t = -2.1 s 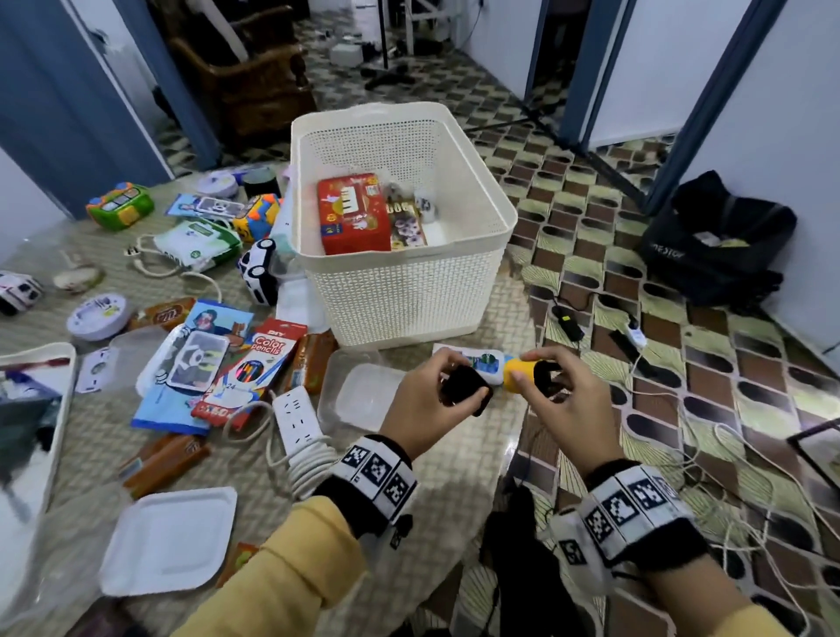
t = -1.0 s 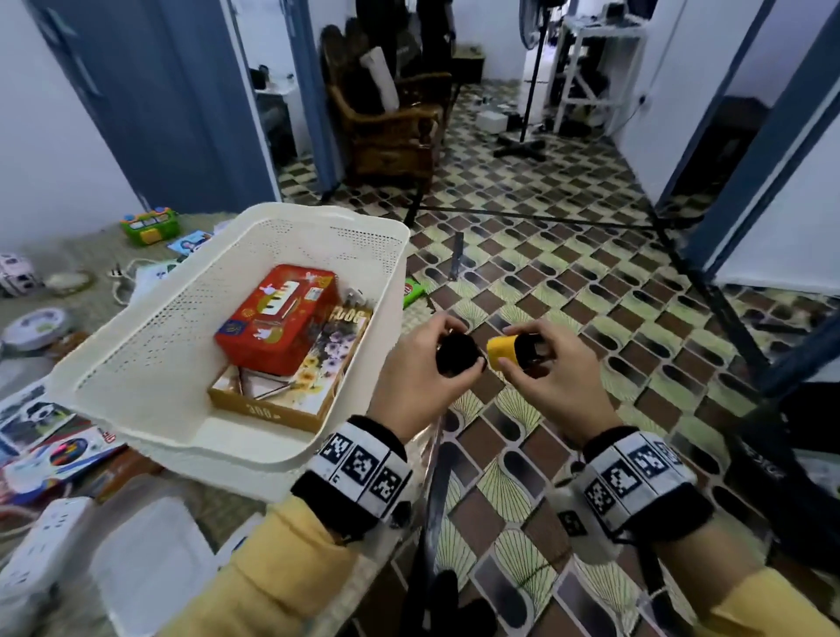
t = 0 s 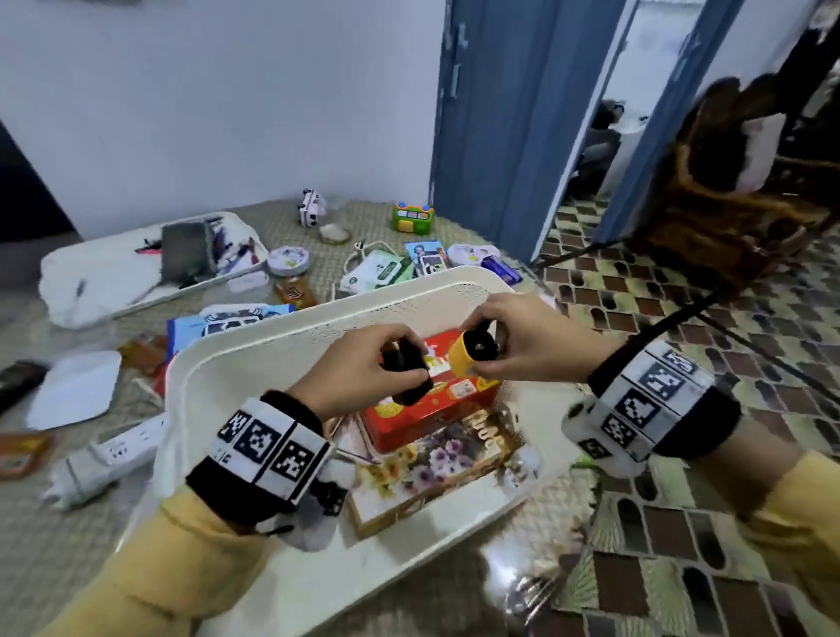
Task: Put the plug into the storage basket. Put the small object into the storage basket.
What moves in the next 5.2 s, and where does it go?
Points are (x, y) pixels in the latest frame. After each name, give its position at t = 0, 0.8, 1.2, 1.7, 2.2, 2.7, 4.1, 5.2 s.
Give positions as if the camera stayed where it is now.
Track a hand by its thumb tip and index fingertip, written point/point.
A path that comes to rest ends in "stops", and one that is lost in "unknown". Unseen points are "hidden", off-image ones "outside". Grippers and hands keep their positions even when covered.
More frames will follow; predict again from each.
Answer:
small black object: (407, 368) (362, 437) (365, 440) (395, 454) (437, 505) (447, 517) (484, 492) hidden
small yellow and black object: (471, 351) (462, 492) (460, 501) (465, 496) (465, 496) (465, 496) (465, 496) hidden
left hand: (427, 372)/(425, 353) (387, 444)/(359, 426) (381, 458)/(372, 421) (412, 472)/(392, 446) (449, 526)/(436, 493) (450, 532)/(442, 512) (479, 495)/(485, 473) (358, 467)/(348, 442)
right hand: (468, 367)/(460, 333) (471, 501)/(445, 490) (471, 507)/(453, 490) (447, 431)/(429, 424) (555, 362)/(561, 312) (560, 366)/(569, 350) (561, 365)/(571, 359) (394, 480)/(388, 458)

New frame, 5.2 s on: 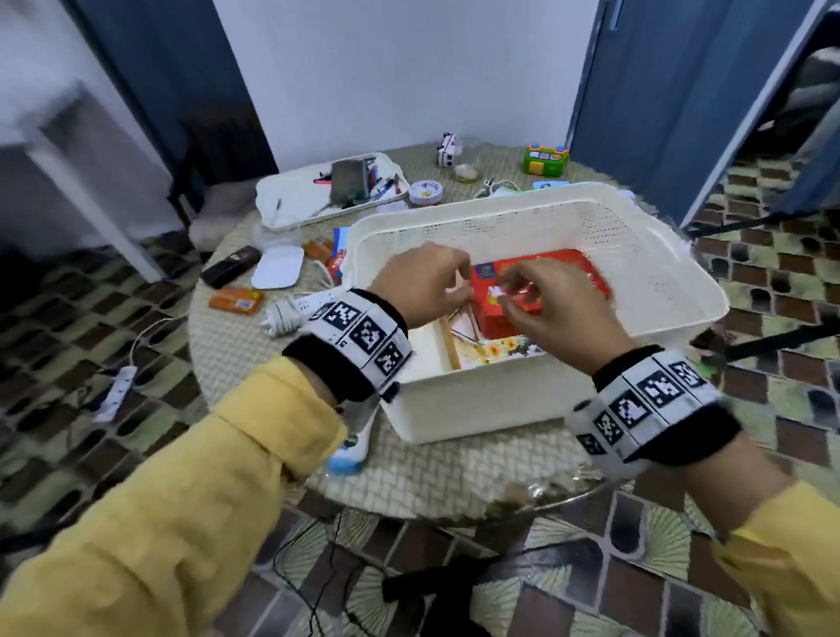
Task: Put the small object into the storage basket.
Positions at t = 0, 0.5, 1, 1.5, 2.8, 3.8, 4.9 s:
white bottle with blue cap: (352, 447) (352, 447) (352, 447) (345, 427) (267, 322) (263, 277) (341, 268)
dark brown packaging box: (231, 265) (231, 265) (231, 265) (231, 265) (231, 265) (226, 256) (336, 220)
left hand: (472, 289)/(466, 277) (284, 498)/(281, 475) (192, 546)/(200, 531) (223, 495)/(232, 484) (213, 315)/(212, 322) (227, 273)/(214, 249) (319, 242)/(334, 216)
right hand: (497, 298)/(495, 285) (326, 484)/(324, 472) (316, 467)/(308, 456) (356, 460)/(332, 431) (257, 303)/(280, 294) (257, 270)/(277, 261) (322, 229)/(370, 222)

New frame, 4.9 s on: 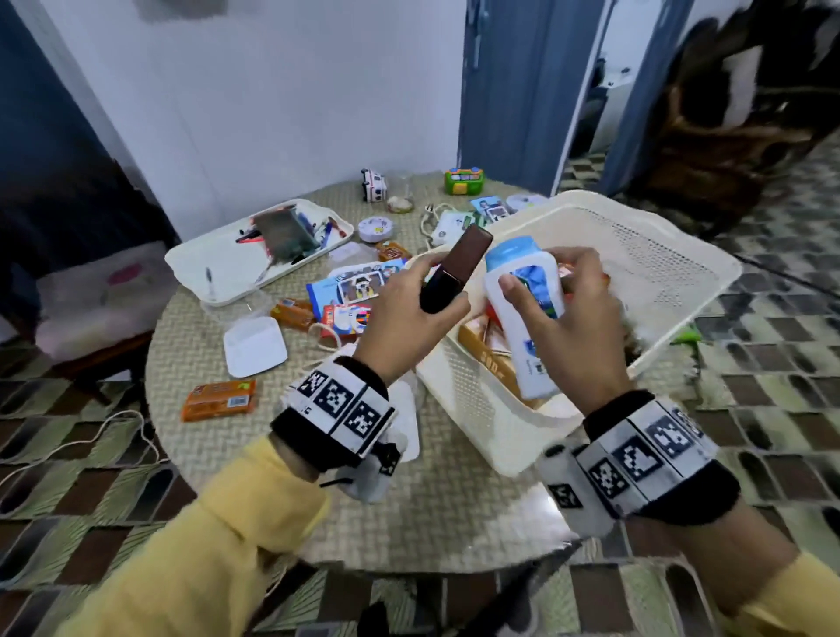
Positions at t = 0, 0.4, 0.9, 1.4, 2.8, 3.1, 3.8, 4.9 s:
white bottle with blue cap: (529, 313) (729, 343) (713, 289) (637, 254) (596, 395) stops
dark brown packaging box: (454, 268) (576, 291) (599, 259) (552, 247) (527, 314) (528, 313) (590, 354) (586, 374)
left hand: (458, 294)/(446, 264) (587, 283)/(567, 265) (615, 254)/(592, 242) (561, 249)/(544, 239) (528, 320)/(507, 306) (531, 321)/(511, 305) (587, 366)/(576, 348) (565, 403)/(579, 369)
right hand: (499, 277)/(537, 259) (696, 314)/(732, 280) (679, 283)/(686, 241) (620, 266)/(602, 237) (606, 391)/(576, 395) (552, 300)/(545, 303) (515, 237)/(510, 224) (513, 236)/(509, 225)

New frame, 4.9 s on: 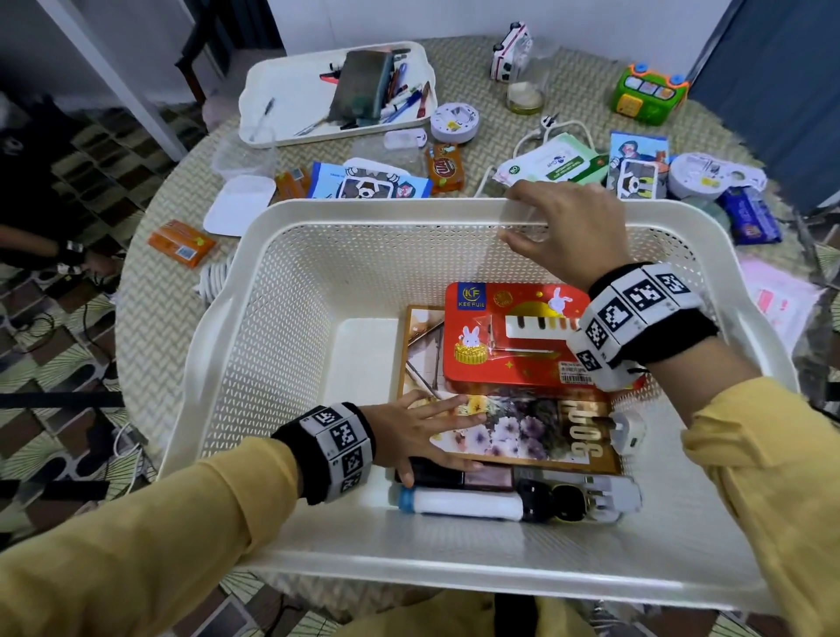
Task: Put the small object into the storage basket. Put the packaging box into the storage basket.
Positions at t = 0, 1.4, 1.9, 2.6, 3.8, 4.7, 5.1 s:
left hand: (420, 479)/(479, 457) (469, 481)/(507, 441) (477, 380)/(508, 352) (272, 373)/(310, 329) (43, 633)/(70, 586) (20, 448)/(43, 424) (75, 401)/(97, 382)
right hand: (498, 233)/(512, 210) (503, 236)/(506, 206) (530, 255)/(517, 215) (404, 373)/(396, 311) (153, 631)/(165, 593) (86, 439)/(107, 417) (140, 394)/(159, 376)

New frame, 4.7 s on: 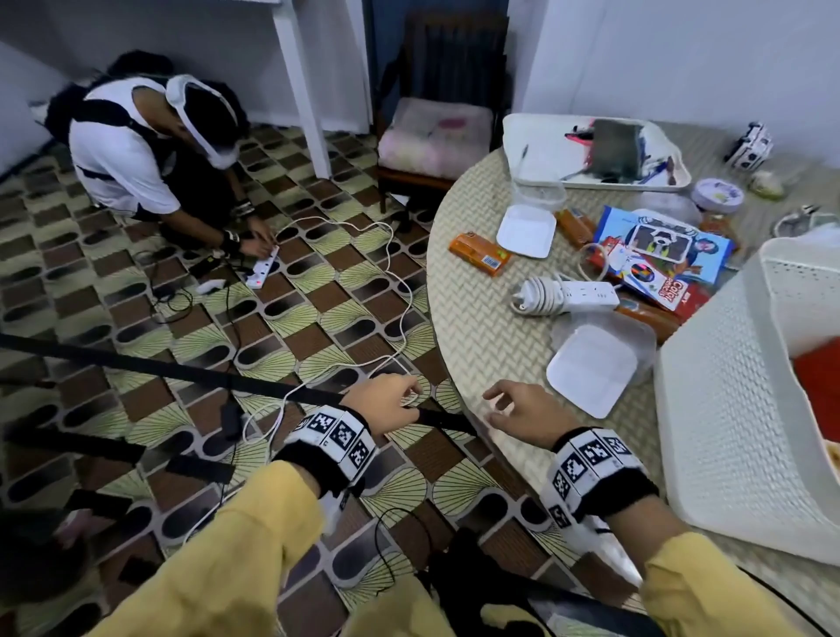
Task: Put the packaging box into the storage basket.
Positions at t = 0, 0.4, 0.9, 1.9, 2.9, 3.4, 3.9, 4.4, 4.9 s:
blue cartoon wet wipes pack: (660, 243) (660, 243) (660, 243) (660, 243) (660, 243) (658, 242) (662, 256) (651, 242) (666, 208)
red color pencils box: (650, 280) (650, 280) (650, 280) (650, 280) (650, 280) (639, 276) (664, 251) (660, 253) (637, 264)
left hand: (417, 410)/(420, 392) (457, 376)/(457, 363) (450, 338)/(448, 326) (432, 223)/(440, 221) (588, 218)/(593, 222) (637, 220)/(654, 217) (646, 237)/(670, 226) (638, 228)/(665, 216) (660, 186)/(673, 172)
right hand: (484, 414)/(482, 397) (524, 382)/(522, 368) (495, 341)/(494, 330) (463, 242)/(473, 238) (625, 267)/(648, 257) (643, 270)/(664, 256) (665, 246)/(678, 241) (667, 238)/(681, 244) (658, 248)/(673, 260)

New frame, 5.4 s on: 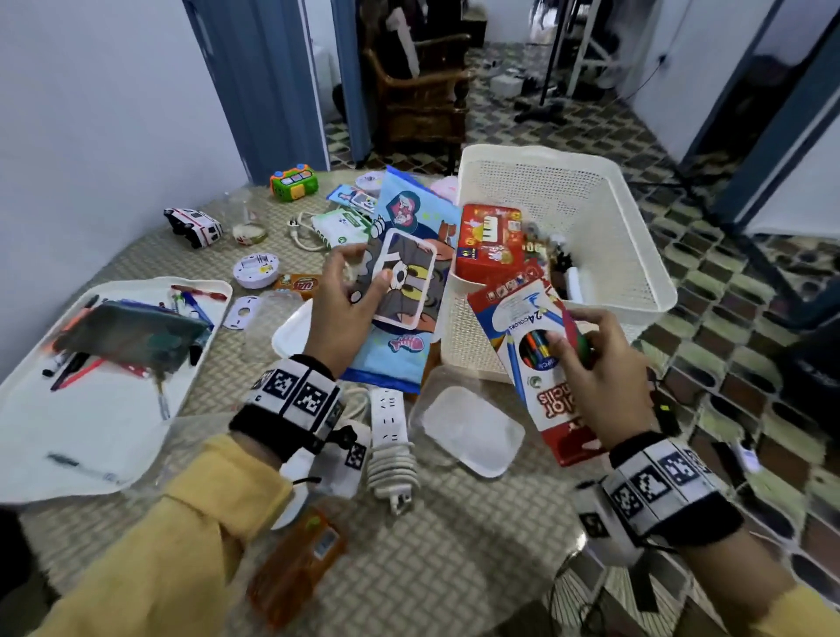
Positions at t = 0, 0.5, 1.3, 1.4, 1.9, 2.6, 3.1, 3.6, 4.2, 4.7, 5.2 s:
blue cartoon wet wipes pack: (402, 280) (573, 327) (576, 175) (576, 171) (551, 191) (525, 210) (512, 228) (514, 232) (515, 237) (516, 238) (531, 228)
red color pencils box: (539, 359) (756, 385) (706, 194) (699, 183) (643, 163) (586, 186) (561, 237) (565, 250) (553, 266) (546, 261) (572, 231)
left hand: (381, 270)/(367, 254) (569, 314)/(555, 293) (579, 156)/(563, 141) (575, 152)/(561, 137) (551, 172)/(537, 161) (515, 207)/(499, 198) (500, 226)/(489, 221) (502, 233)/(492, 223) (506, 235)/(488, 228) (508, 234)/(489, 227) (524, 223)/(506, 218)
right hand: (546, 334)/(559, 318) (780, 351)/(789, 335) (712, 165)/(712, 147) (701, 158)/(701, 142) (627, 160)/(615, 151) (570, 186)/(557, 191) (547, 238)/(529, 249) (543, 254)/(529, 265) (565, 274)/(545, 294) (555, 269)/(528, 283) (549, 209)/(531, 214)

